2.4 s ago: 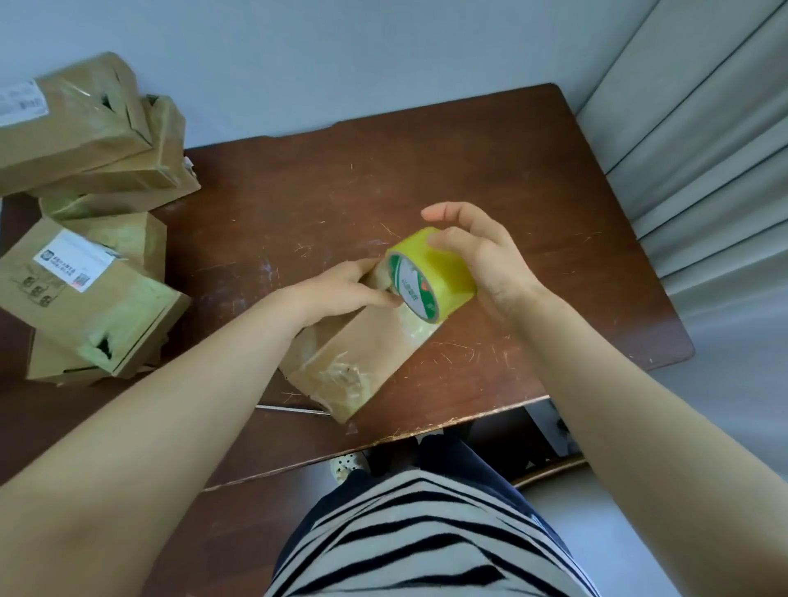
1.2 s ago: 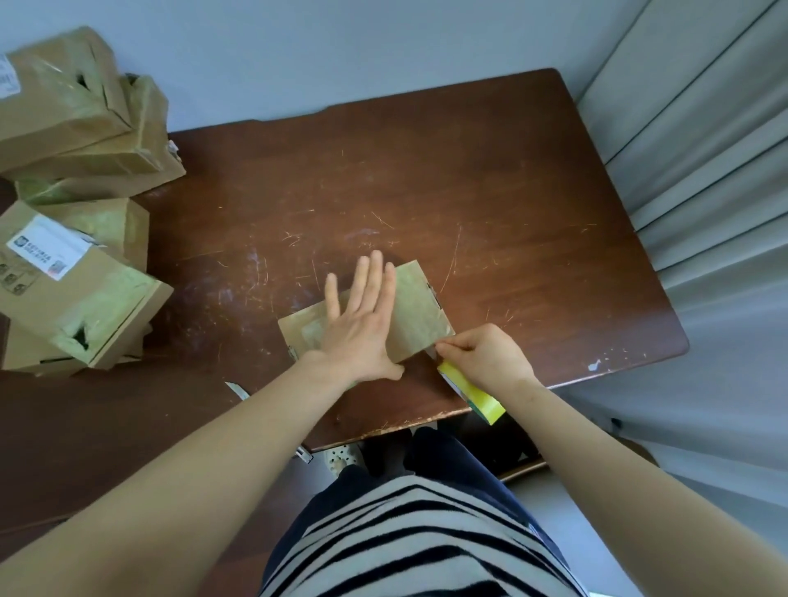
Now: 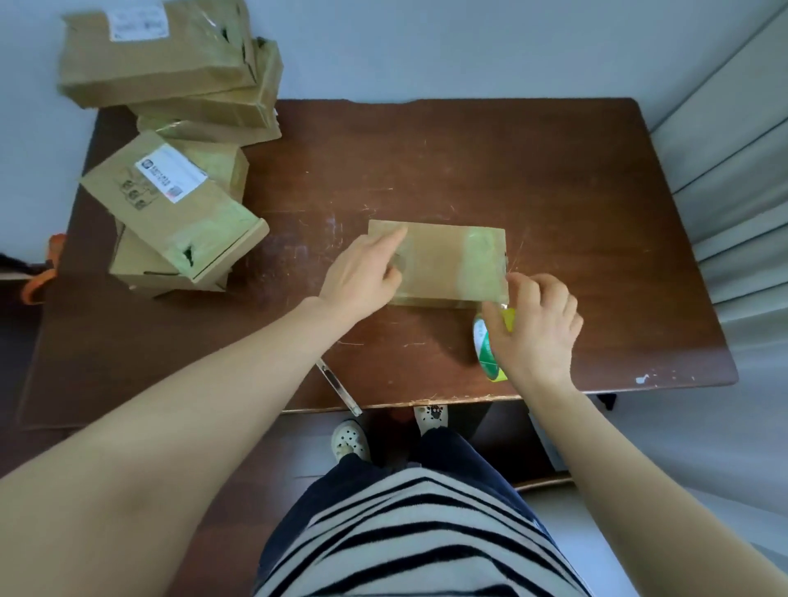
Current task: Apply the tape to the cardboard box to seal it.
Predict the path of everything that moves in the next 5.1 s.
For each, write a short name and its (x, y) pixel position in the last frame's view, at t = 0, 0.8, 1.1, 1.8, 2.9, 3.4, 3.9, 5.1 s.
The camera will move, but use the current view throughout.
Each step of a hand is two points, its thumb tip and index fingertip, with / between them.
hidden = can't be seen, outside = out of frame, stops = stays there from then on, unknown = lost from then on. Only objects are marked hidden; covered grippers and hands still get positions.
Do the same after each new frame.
yellowish packing tape roll: (495, 345) (501, 346) (501, 346) (509, 363) (495, 357) (488, 382) (474, 360) (449, 274)
silver utility knife: (332, 379) (405, 320) (506, 241) (473, 255) (548, 298) hidden hidden (569, 298)
left hand: (390, 264)/(403, 218) (297, 273)/(325, 278) (471, 295)/(455, 315) (505, 327)/(510, 331) (478, 317)/(487, 324) (483, 335)/(504, 353) (461, 310)/(474, 322) (415, 234)/(420, 238)
right hand: (487, 306)/(512, 280) (400, 311)/(397, 323) (491, 250)/(493, 257) (465, 264)/(472, 269) (544, 302)/(542, 294) (470, 291)/(448, 260) (467, 303)/(453, 258) (435, 273)/(453, 295)

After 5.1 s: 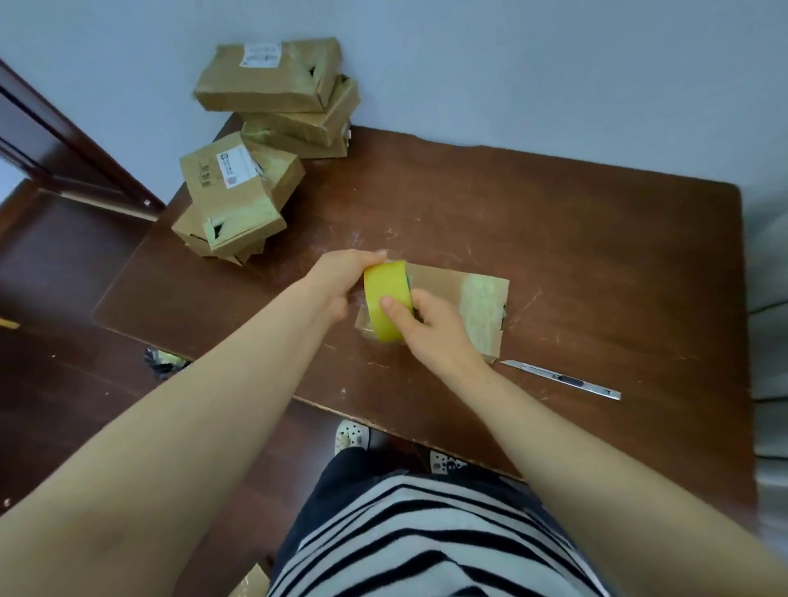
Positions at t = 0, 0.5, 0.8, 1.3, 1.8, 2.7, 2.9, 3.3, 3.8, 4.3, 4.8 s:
small cardboard box with 090 label: (437, 313) (437, 313) (437, 313) (437, 313) (437, 313) (437, 313) (437, 313) (437, 313) (437, 313) (417, 307) (396, 263)
yellowish packing tape roll: (388, 300) (377, 311) (360, 324) (358, 340) (364, 352) (364, 354) (358, 352) (357, 400) (354, 390) (356, 360) (318, 306)
left hand: (390, 259)/(392, 264) (406, 211)/(401, 219) (407, 235)/(400, 238) (410, 251)/(399, 256) (403, 253)/(398, 264) (387, 274)/(413, 261) (375, 283)/(412, 267) (409, 281)/(421, 255) (412, 332)/(415, 269) (349, 327)/(392, 281) (351, 301)/(370, 250)
right hand: (379, 296)/(393, 323) (401, 279)/(402, 324) (391, 307)/(373, 336) (388, 317)/(382, 352) (390, 333)/(387, 357) (385, 324)/(388, 352) (376, 332)/(373, 371) (381, 353)/(383, 383) (372, 342)/(375, 377) (366, 333)/(355, 350) (337, 273)/(325, 299)

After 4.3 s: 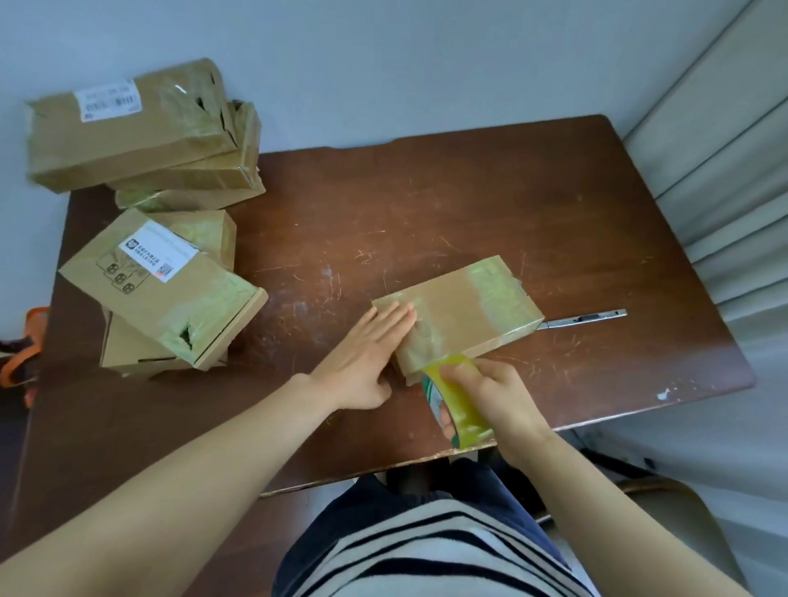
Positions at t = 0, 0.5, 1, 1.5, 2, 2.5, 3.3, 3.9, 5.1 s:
small cardboard box with 090 label: (456, 318) (427, 285) (434, 291) (401, 299) (394, 310) (401, 313) (393, 308) (391, 307) (373, 293)
yellowish packing tape roll: (457, 401) (428, 367) (411, 358) (368, 327) (338, 317) (334, 325) (409, 416) (405, 416) (383, 378)
left hand: (388, 371)/(413, 304) (393, 344)/(385, 283) (369, 336)/(403, 277) (333, 326)/(354, 279) (374, 393)/(303, 297) (373, 394)/(315, 297) (369, 323)/(333, 266) (385, 351)/(366, 298) (354, 354)/(329, 312)
right hand: (439, 369)/(436, 391) (405, 324)/(407, 358) (393, 331)/(395, 354) (351, 300)/(348, 320) (318, 285)/(324, 297) (325, 329)/(331, 259) (383, 375)/(391, 403) (383, 386)/(371, 372) (358, 331)/(366, 328)

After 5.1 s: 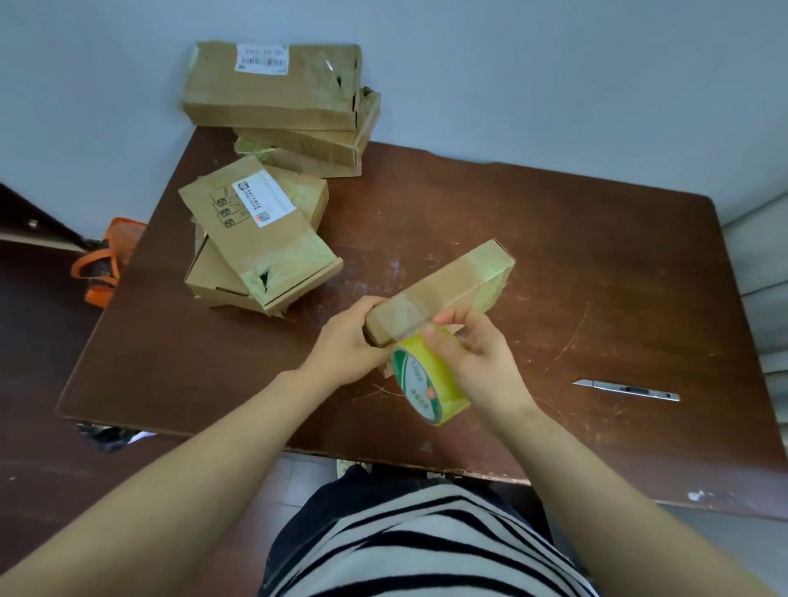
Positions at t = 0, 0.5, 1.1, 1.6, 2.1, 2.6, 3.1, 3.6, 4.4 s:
small cardboard box with 090 label: (440, 297) (436, 317) (438, 309) (451, 319) (456, 320) (458, 326) stops
yellowish packing tape roll: (432, 377) (397, 297) (425, 351) (448, 420) (446, 417) (437, 406) (437, 406) (434, 404) (435, 417)
silver utility knife: (628, 390) (628, 390) (628, 390) (628, 390) (628, 390) (628, 390) (636, 377) (446, 326) (466, 350)
left hand: (404, 347)/(392, 301) (375, 320)/(352, 273) (411, 375)/(363, 274) (410, 376)/(411, 308) (421, 364)/(430, 296) (390, 367)/(427, 345) (404, 345)/(391, 361) (430, 366)/(430, 366) (426, 381)/(434, 389)
right hand: (424, 325)/(431, 325) (392, 257)/(396, 249) (408, 324)/(399, 297) (426, 367)/(421, 369) (422, 364)/(420, 371) (568, 375)/(552, 359) (634, 383)/(630, 370) (451, 332)/(437, 333) (475, 341)/(474, 350)

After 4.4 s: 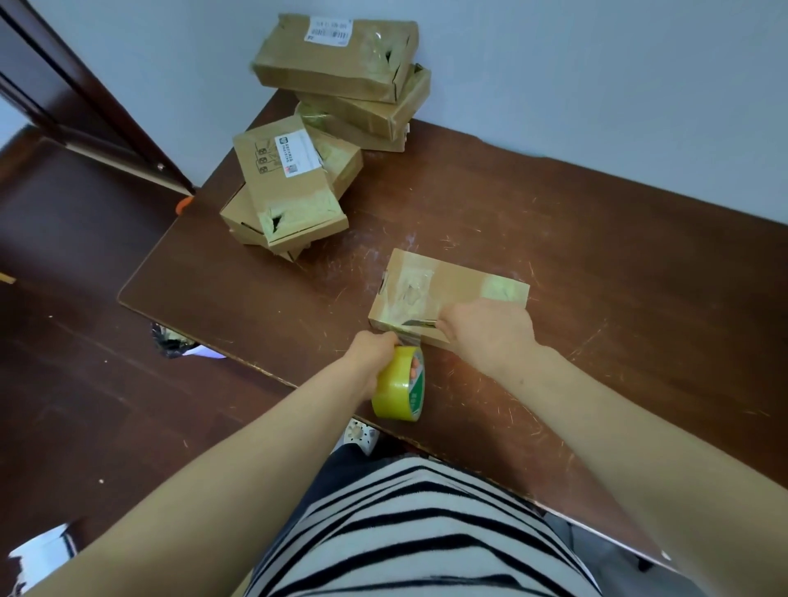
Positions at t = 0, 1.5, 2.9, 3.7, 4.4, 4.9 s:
yellowish packing tape roll: (399, 383) (392, 382) (336, 359) (349, 340) (350, 295) (337, 264)
silver utility knife: (441, 325) (466, 396) stops
left hand: (400, 347)/(405, 356) (399, 339)/(397, 339) (346, 313)/(336, 321) (356, 298)/(364, 296) (359, 262)/(337, 219) (352, 257)/(337, 215)
right hand: (452, 319)/(451, 329) (412, 309)/(397, 283) (365, 305)/(393, 256) (358, 297)/(369, 315) (367, 246)/(367, 263) (352, 232)/(367, 265)

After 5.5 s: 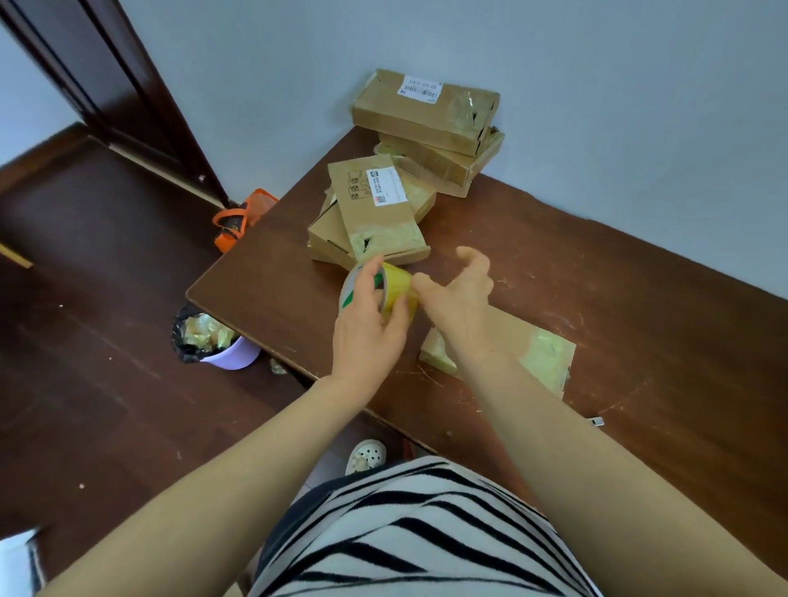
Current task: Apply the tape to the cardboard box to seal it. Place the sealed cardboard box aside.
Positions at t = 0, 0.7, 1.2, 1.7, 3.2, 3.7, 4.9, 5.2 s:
small cardboard box with 090 label: (499, 352) (499, 352) (499, 352) (499, 352) (499, 352) (499, 352) (499, 359) (526, 329)
yellowish packing tape roll: (376, 292) (310, 321) stops
left hand: (402, 294)/(381, 250) (335, 339)/(330, 316) (474, 388)/(491, 296) (460, 390)/(472, 333) (492, 364)/(491, 320) (452, 394)/(473, 344) (444, 332)/(438, 305) (504, 318)/(479, 288)
right hand: (420, 275)/(439, 258) (502, 324)/(504, 303) (507, 349)/(536, 322) (504, 349)/(534, 323) (517, 344)/(542, 320) (515, 343)/(540, 321) (580, 379)/(584, 379) (603, 360)/(607, 343)

